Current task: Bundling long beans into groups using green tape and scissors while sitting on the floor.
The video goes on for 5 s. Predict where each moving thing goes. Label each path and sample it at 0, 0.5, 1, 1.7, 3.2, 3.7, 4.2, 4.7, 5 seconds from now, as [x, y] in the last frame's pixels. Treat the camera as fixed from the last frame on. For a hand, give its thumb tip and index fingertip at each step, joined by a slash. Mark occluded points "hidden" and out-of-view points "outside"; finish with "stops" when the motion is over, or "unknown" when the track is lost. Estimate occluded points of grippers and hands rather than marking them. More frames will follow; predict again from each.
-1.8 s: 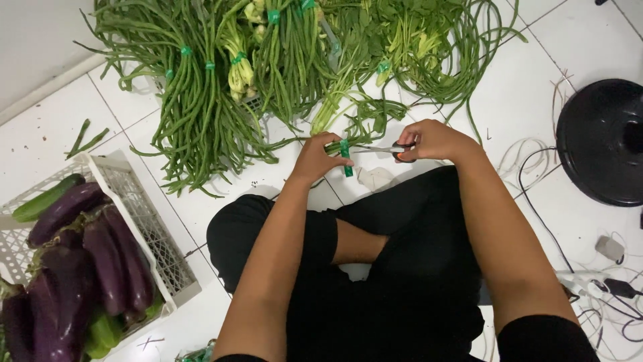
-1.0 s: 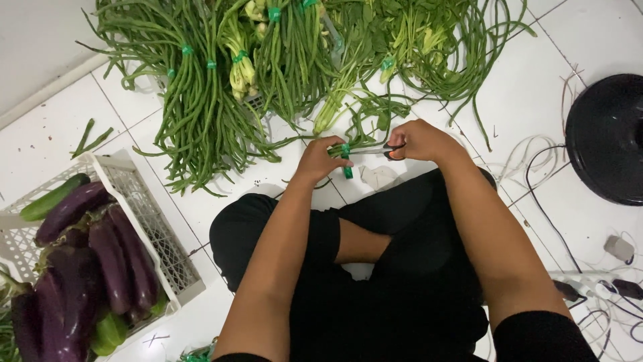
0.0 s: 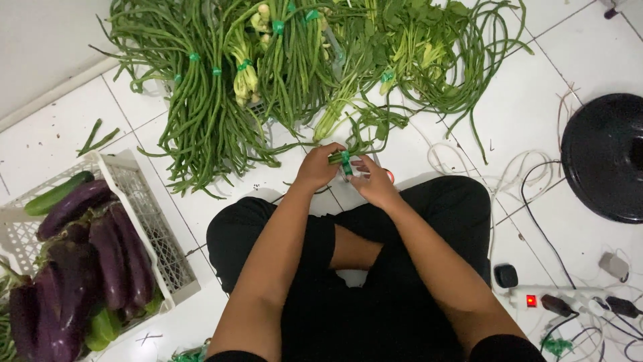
roll of green tape: [348, 169] [356, 180] [358, 179] [351, 177] [343, 163] [342, 168] [341, 166] stops
small bunch of long beans: [341, 158] [348, 159] [340, 158] [134, 198] hidden hidden hidden hidden hidden
left hand: [336, 163]/[345, 150] [345, 164]/[351, 154] [341, 162]/[342, 149] [129, 196]/[146, 188] [347, 167]/[342, 157] [337, 166]/[338, 160] stops
right hand: [350, 179]/[359, 157] [351, 168]/[353, 164] [355, 169]/[353, 164] [347, 171]/[345, 167] [351, 162]/[346, 157] [345, 167]/[338, 162] [347, 166]/[339, 161] [347, 165]/[344, 149] [359, 158]/[357, 153]

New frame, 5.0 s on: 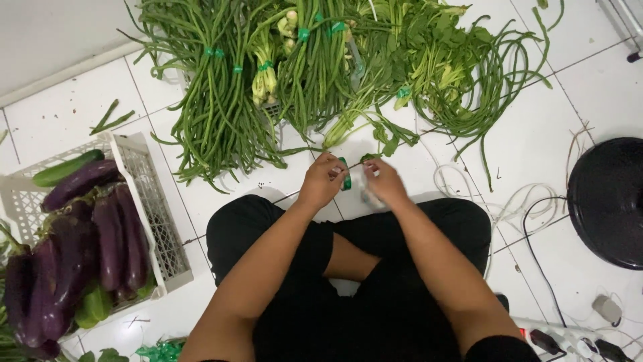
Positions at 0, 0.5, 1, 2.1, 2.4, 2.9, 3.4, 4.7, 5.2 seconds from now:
roll of green tape: [344, 174] [343, 173] [342, 173] [338, 171] [338, 173] [339, 175] [339, 178] [319, 172] [319, 172]
left hand: [345, 173]/[346, 172] [344, 173]/[345, 174] [343, 175]/[346, 175] [343, 173]/[338, 169] [339, 174]/[336, 169] [346, 181]/[341, 171] [346, 173]/[342, 168] [362, 160]/[365, 159] [362, 159]/[364, 159]
right hand: [366, 170]/[365, 164] [382, 145]/[385, 153] [433, 22]/[436, 22] [407, 147]/[403, 145] [456, 116]/[457, 118] [464, 121]/[467, 124] [468, 107]/[468, 108] [447, 123]/[453, 113] [443, 126]/[446, 125]

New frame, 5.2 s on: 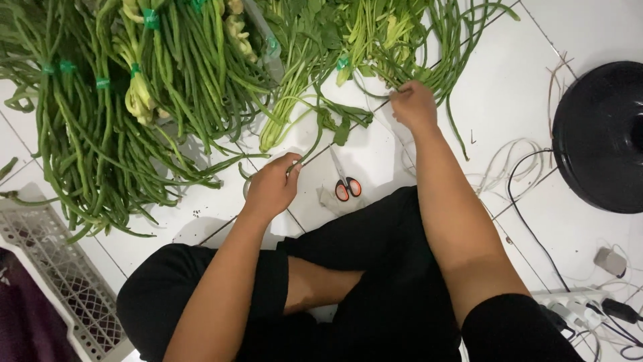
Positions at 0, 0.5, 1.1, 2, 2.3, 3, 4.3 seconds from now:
small bunch of long beans: [296, 164] [274, 149] [284, 156] [299, 156] [303, 157] [293, 148] [309, 152]
left hand: [294, 166]/[299, 163] [274, 151]/[282, 143] [290, 148]/[299, 156] [293, 159]/[298, 169] [295, 160]/[302, 169] [289, 157]/[297, 163] [302, 157]/[313, 167]
right hand: [395, 96]/[400, 94] [330, 147]/[322, 132] [302, 193]/[297, 180] [408, 95]/[415, 81] [406, 103]/[411, 87] [436, 67]/[449, 45] [331, 120]/[328, 122]

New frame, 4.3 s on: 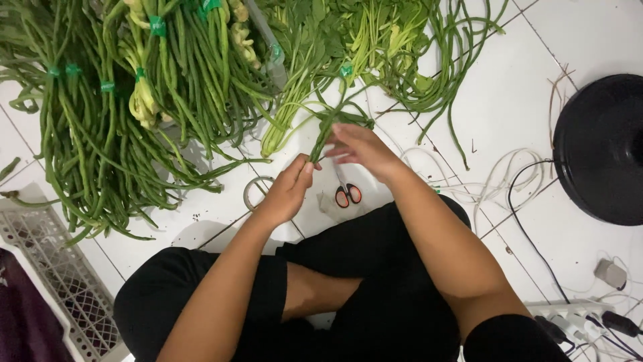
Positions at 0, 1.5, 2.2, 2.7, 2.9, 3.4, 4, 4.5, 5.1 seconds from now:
small bunch of long beans: [314, 157] [293, 151] [288, 154] [293, 163] [297, 164] [296, 162] [284, 156] [291, 166] [296, 171]
left hand: [308, 161]/[318, 171] [294, 157]/[307, 161] [295, 152]/[305, 159] [301, 159]/[309, 168] [306, 160]/[312, 172] [308, 161]/[310, 170] [291, 150]/[304, 159] [310, 166]/[310, 161] [290, 178]/[291, 190]
right hand: [337, 126]/[333, 128] [406, 87]/[408, 87] [305, 209]/[289, 191] [382, 94]/[392, 81] [383, 88]/[405, 67] [398, 70]/[403, 62] [398, 84]/[384, 96] [303, 215]/[290, 211] [337, 120]/[304, 125]

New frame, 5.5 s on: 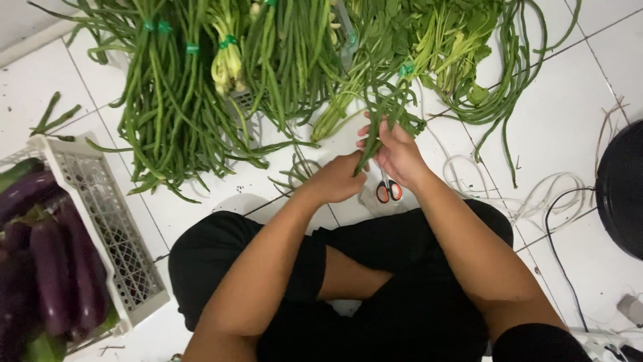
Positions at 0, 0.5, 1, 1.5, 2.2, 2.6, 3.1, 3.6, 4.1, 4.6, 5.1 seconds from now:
roll of green tape: hidden hidden hidden [357, 166] [362, 149] [360, 148] [359, 168] [370, 163] [365, 170] [368, 176] [370, 171]
small bunch of long beans: [366, 156] [345, 137] [348, 138] [349, 143] [336, 136] [337, 138] [339, 139] [340, 136] [359, 143] [357, 149] [362, 145]
left hand: [360, 173]/[363, 175] [343, 140]/[339, 147] [343, 142]/[344, 145] [346, 150]/[345, 156] [349, 146]/[352, 138] [350, 142]/[353, 138] [348, 143]/[354, 142] [340, 134]/[351, 140] [349, 151]/[354, 145] [353, 156]/[356, 149] [350, 146]/[363, 151]
right hand: [387, 123]/[371, 113] [338, 190]/[344, 187] [327, 180]/[334, 168] [360, 158]/[369, 146] [365, 154]/[364, 141] [362, 153]/[358, 135] [357, 149]/[353, 138] [378, 143]/[371, 148] [362, 149]/[360, 163] [366, 149]/[365, 165] [364, 153]/[365, 160]

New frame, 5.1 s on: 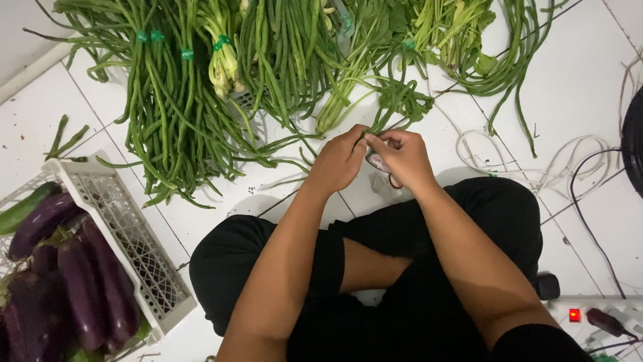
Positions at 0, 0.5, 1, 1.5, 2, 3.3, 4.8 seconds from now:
roll of green tape: [379, 160] [374, 158] [370, 155] [363, 134] [357, 121] [373, 125] [375, 155]
small bunch of long beans: [368, 134] [367, 136] [363, 135] [364, 135] [371, 134] [367, 156] [335, 117]
left hand: [356, 136]/[370, 140] [355, 125]/[369, 140] [352, 124]/[357, 144] [352, 129]/[361, 148] [360, 132]/[363, 144] [371, 152]/[362, 174] [341, 114]/[347, 128]
right hand: [371, 142]/[373, 149] [373, 132]/[370, 144] [376, 149]/[368, 152] [373, 139]/[370, 143] [373, 138]/[369, 141] [379, 123]/[383, 137] [385, 172]/[382, 178]

